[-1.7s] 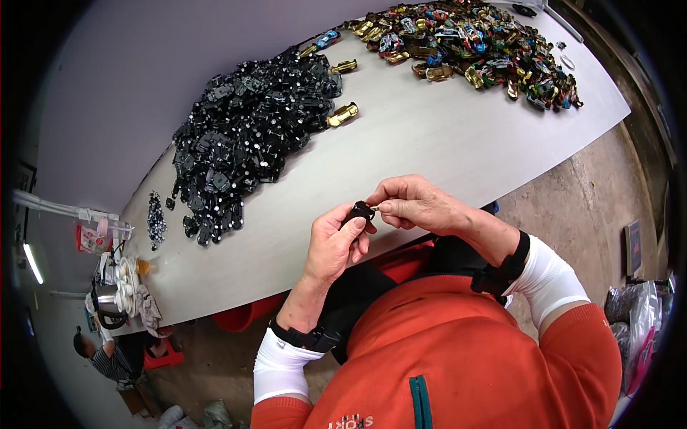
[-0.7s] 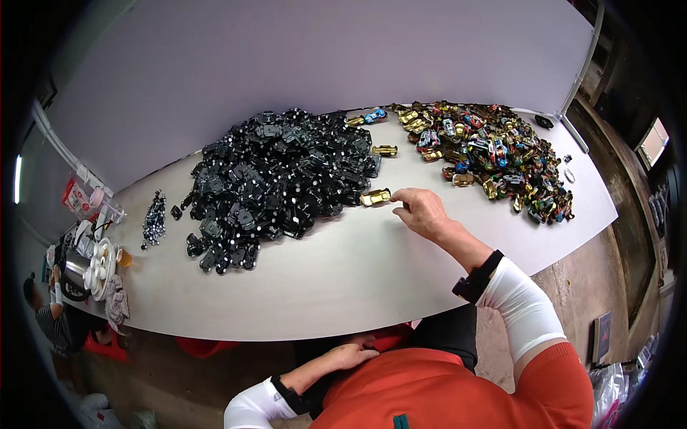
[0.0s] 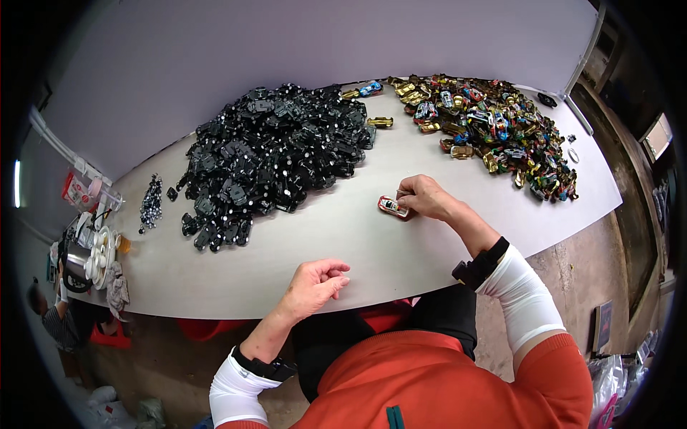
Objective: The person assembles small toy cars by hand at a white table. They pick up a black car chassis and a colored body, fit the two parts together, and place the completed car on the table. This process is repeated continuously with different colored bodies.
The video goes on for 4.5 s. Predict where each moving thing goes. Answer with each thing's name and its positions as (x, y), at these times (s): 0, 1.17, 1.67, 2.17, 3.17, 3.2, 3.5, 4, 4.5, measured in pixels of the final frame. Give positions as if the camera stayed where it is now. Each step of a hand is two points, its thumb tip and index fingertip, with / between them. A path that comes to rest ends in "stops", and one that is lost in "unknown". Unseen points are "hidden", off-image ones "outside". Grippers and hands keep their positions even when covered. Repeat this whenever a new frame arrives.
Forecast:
red and white car body with gold interior: (394, 207) (399, 224) (406, 214) (378, 242) (383, 239) (382, 240) (380, 239) (382, 242) (386, 245)
left hand: (344, 279)/(348, 270) (321, 204)/(300, 171) (278, 212)/(271, 196) (339, 245)/(339, 229) (338, 256)/(341, 235) (338, 256)/(341, 235) (344, 260)/(341, 238) (353, 262)/(347, 238) (347, 260)/(343, 242)
right hand: (400, 203)/(401, 201) (406, 233)/(409, 221) (411, 222)/(415, 212) (383, 231)/(380, 248) (384, 252)/(387, 236) (384, 254)/(387, 237) (381, 249)/(384, 236) (385, 253)/(390, 240) (395, 249)/(392, 237)

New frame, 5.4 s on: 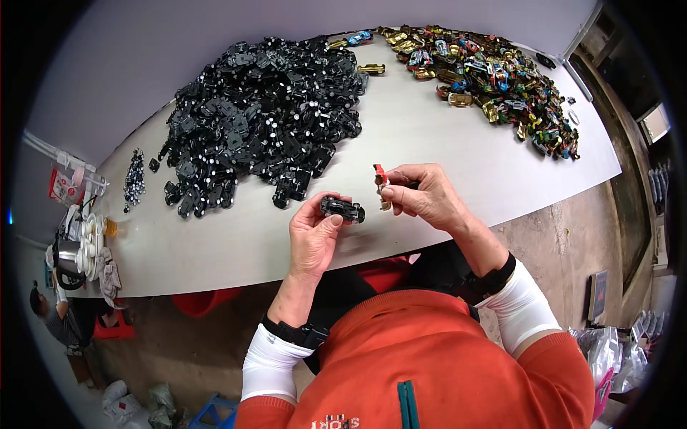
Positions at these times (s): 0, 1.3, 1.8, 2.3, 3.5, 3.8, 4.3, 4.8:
small black-handled screwdriver: (410, 186) hidden hidden (408, 218) (406, 232) (405, 211) (386, 207) (369, 204)
red and white car body with gold interior: (382, 187) (361, 210) (365, 218) (373, 208) (370, 226) (372, 221) (354, 199) (359, 207)
black car chassis: (342, 209) (352, 211) (356, 219) (357, 209) (361, 228) (368, 226) (342, 202) (345, 205)
left hand: (341, 216)/(335, 192) (364, 226)/(355, 199) (371, 232)/(364, 205) (360, 221)/(355, 191) (371, 240)/(365, 204) (370, 220)/(365, 195) (332, 197)/(340, 192) (337, 200)/(342, 194)
right hand: (384, 190)/(383, 191) (374, 224)/(354, 192) (379, 230)/(356, 194) (379, 227)/(371, 186) (385, 243)/(368, 216) (374, 225)/(380, 208) (378, 209)/(367, 196) (376, 202)/(363, 203)

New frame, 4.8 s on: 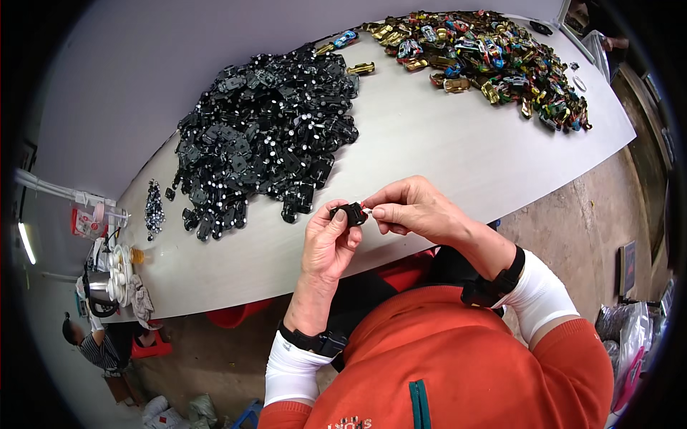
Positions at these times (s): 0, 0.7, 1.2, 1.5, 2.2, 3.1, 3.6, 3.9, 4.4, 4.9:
small black-handled screwdriver: (369, 211) (378, 202) (382, 206) (378, 219) (380, 209) hidden hidden hidden hidden hidden
black car chassis: (348, 214) (348, 208) (353, 220) (361, 223) (364, 217) hidden hidden hidden hidden hidden
black car chassis: hidden hidden hidden hidden hidden (292, 208) (294, 206) (301, 209) (349, 168) (379, 180)
left hand: (339, 210)/(344, 203) (346, 203)/(342, 199) (352, 215)/(360, 208) (364, 222)/(369, 215) (366, 216)/(372, 208) (395, 270)/(392, 261) (295, 222)/(280, 212) (299, 219)/(290, 202) (336, 160)/(341, 157) (362, 183)/(367, 165)
right hand: (375, 209)/(363, 211) (382, 205)/(369, 206) (385, 207)/(378, 210) (380, 219)/(376, 221) (382, 210)/(379, 215) (379, 175)/(375, 172) (317, 195)/(313, 192) (305, 194)/(307, 196) (487, 92)/(495, 89) (469, 124)/(470, 109)

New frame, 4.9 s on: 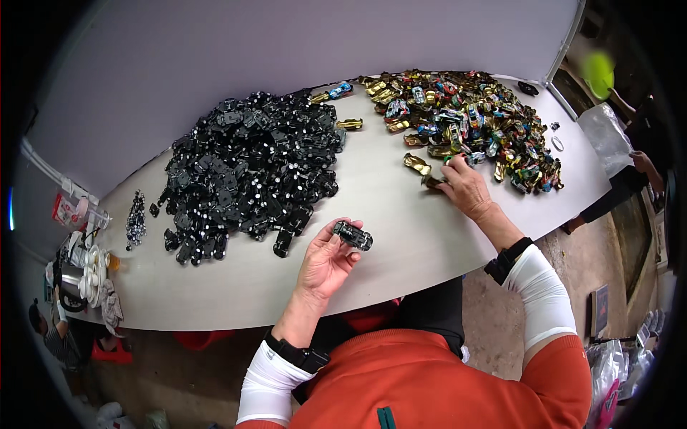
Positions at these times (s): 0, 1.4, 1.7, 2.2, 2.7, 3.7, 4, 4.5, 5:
small black-handled screwdriver: hidden hidden hidden (403, 253) (398, 266) hidden hidden hidden hidden
black car chassis: (352, 235) (367, 255) (366, 255) (348, 258) (355, 263) (344, 270) (351, 271) (356, 282) (328, 254)
black and yellow car body: (434, 182) (433, 208) (431, 202) (377, 253) (367, 258) (352, 268) (358, 269) (355, 271) (342, 252)
left hand: (336, 236)/(343, 219) (351, 251)/(361, 239) (351, 252)/(360, 239) (335, 257)/(342, 240) (354, 270)/(352, 247) (351, 278)/(348, 252) (360, 278)/(356, 256) (350, 266)/(347, 252) (323, 248)/(325, 245)
right hand: (442, 187)/(445, 172) (440, 215)/(449, 201) (428, 211)/(445, 201) (378, 262)/(381, 249) (371, 272)/(375, 246) (363, 283)/(349, 256) (371, 282)/(353, 259) (359, 271)/(358, 249) (369, 256)/(361, 257)

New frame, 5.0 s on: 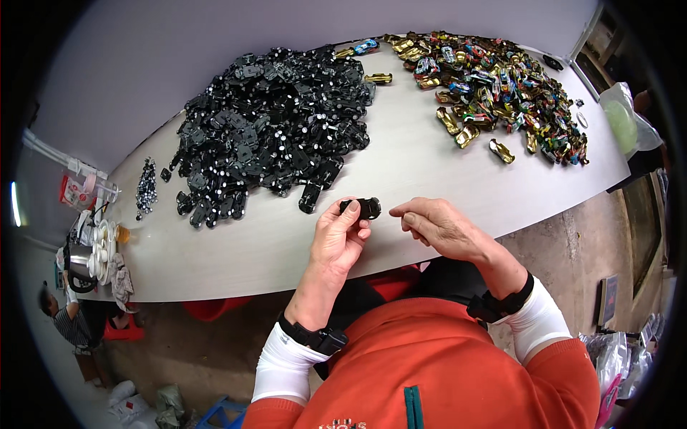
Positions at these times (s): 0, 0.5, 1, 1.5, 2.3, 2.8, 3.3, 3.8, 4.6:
small black-handled screwdriver: hidden (407, 230) (396, 221) (401, 220) (407, 227) (398, 230) (420, 243) (401, 229) (459, 213)
black car chassis: (361, 209) (369, 212) (370, 213) (373, 210) (370, 204) (368, 204) (378, 234) (381, 231) (395, 288)
black and yellow car body: (375, 207) hidden hidden hidden hidden hidden (387, 228) (390, 226) (406, 289)
left hand: (355, 202)/(356, 200) (365, 204)/(365, 203) (368, 203)/(366, 203) (373, 200)/(370, 201) (371, 194)/(366, 199) (364, 193)/(361, 192) (385, 237)/(391, 231) (389, 236)/(393, 229) (401, 283)/(405, 281)
right hand: (407, 212)/(395, 213) (399, 217)/(388, 213) (396, 220)/(393, 219) (400, 219)/(392, 216) (396, 211)/(391, 214) (390, 216)/(385, 217) (408, 231)/(399, 230) (401, 230)/(398, 232) (449, 199)/(446, 202)

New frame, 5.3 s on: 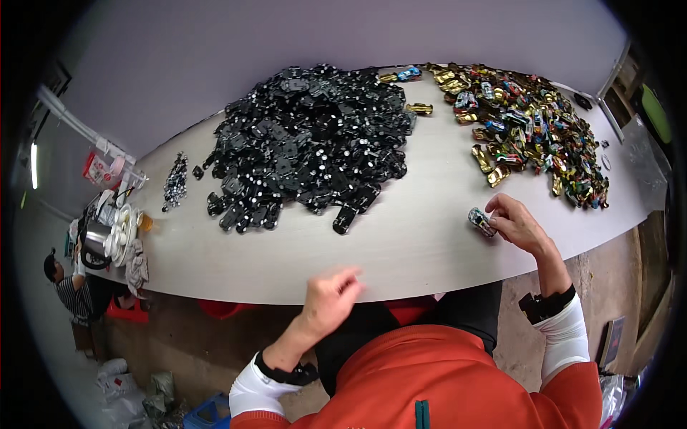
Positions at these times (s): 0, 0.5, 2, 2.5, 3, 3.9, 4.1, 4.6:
white and purple car body with gold interior: (482, 222) (469, 218) (417, 261) (433, 235) (421, 242) (411, 254) (414, 259) (418, 259)
black car chassis: (343, 219) (343, 225) (394, 256) (383, 242) (397, 250) (405, 253) (409, 260) (414, 261)
left hand: (363, 286)/(357, 273) (346, 234)/(343, 217) (399, 262)/(396, 240) (380, 251)/(376, 224) (394, 259)/(390, 232) (409, 266)/(409, 239) (414, 272)/(416, 245) (414, 271)/(419, 238)
right hand: (496, 217)/(493, 210) (486, 212)/(489, 200) (424, 255)/(412, 248) (439, 237)/(430, 220) (424, 253)/(426, 231) (422, 266)/(414, 239) (427, 268)/(417, 243) (425, 275)/(423, 247)

